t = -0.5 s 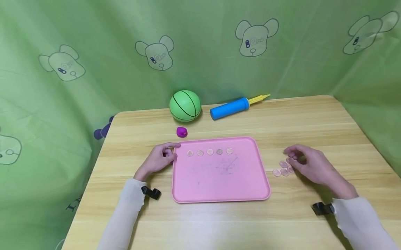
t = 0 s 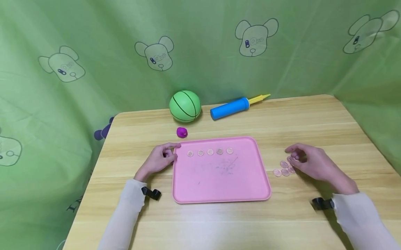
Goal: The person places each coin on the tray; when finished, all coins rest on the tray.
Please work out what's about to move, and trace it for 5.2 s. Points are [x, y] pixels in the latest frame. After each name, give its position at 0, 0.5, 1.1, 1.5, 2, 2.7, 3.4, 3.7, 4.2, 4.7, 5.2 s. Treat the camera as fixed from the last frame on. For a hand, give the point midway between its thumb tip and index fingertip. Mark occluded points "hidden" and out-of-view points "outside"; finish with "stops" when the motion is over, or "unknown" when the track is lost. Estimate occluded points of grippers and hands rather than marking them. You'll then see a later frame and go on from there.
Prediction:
small metal coin: [291, 158] [291, 158] [282, 151] [272, 151] [247, 155] [216, 157] [193, 160] [190, 162] stops
right hand: [295, 157] [293, 155] [288, 149] [278, 149] [255, 154] [225, 157] [202, 158] [198, 159] [198, 156] [224, 147] [248, 144]

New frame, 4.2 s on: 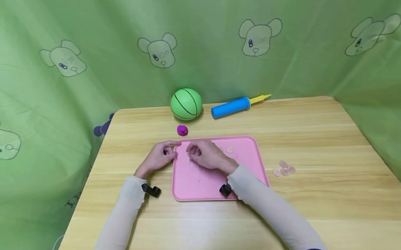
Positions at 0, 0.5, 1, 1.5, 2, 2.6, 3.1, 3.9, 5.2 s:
small metal coin: [283, 164] [283, 164] [283, 164] [283, 164] [283, 164] [283, 164] [283, 156] [275, 154] [212, 157]
right hand: [198, 154] [225, 146] [249, 144] [270, 141] [281, 151] [287, 159] [287, 154] [280, 152] [221, 156]

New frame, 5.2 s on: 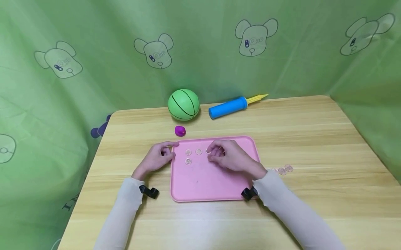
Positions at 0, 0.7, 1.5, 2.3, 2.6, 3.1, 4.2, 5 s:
small metal coin: [209, 157] [199, 161] stops
small metal coin: [289, 168] [289, 168] [289, 168] hidden hidden hidden [290, 168] [272, 155]
right hand: [219, 156] [208, 157] [213, 149] [245, 144] [260, 143] [279, 150] [293, 167] [278, 154]

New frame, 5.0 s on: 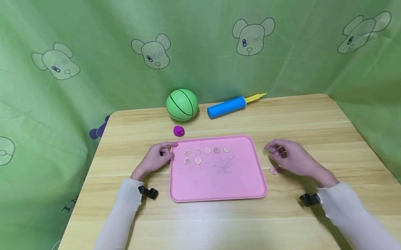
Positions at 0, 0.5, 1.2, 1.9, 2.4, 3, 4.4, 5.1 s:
small metal coin: [271, 154] [241, 154] [211, 156] [208, 159] stops
right hand: [276, 153] [250, 153] [219, 154] [215, 156] [223, 149] [247, 148] [286, 167] [283, 167]

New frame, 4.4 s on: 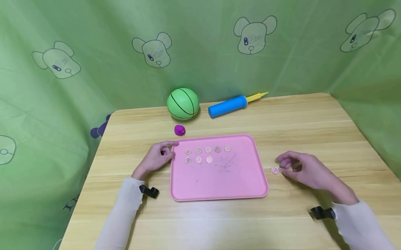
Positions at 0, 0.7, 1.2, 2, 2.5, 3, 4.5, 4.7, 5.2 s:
small metal coin: [282, 169] [283, 169] [261, 155] [227, 154] [218, 158] stops
right hand: [287, 166] [285, 166] [266, 153] [235, 152] [226, 154] [228, 153] [271, 152] [276, 156] [278, 165]

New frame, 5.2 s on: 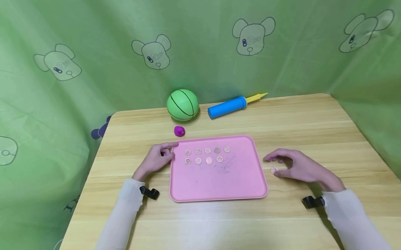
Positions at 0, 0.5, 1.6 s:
small metal coin: [274, 170] [269, 167] [251, 152]
right hand: [277, 166] [273, 163] [259, 147]

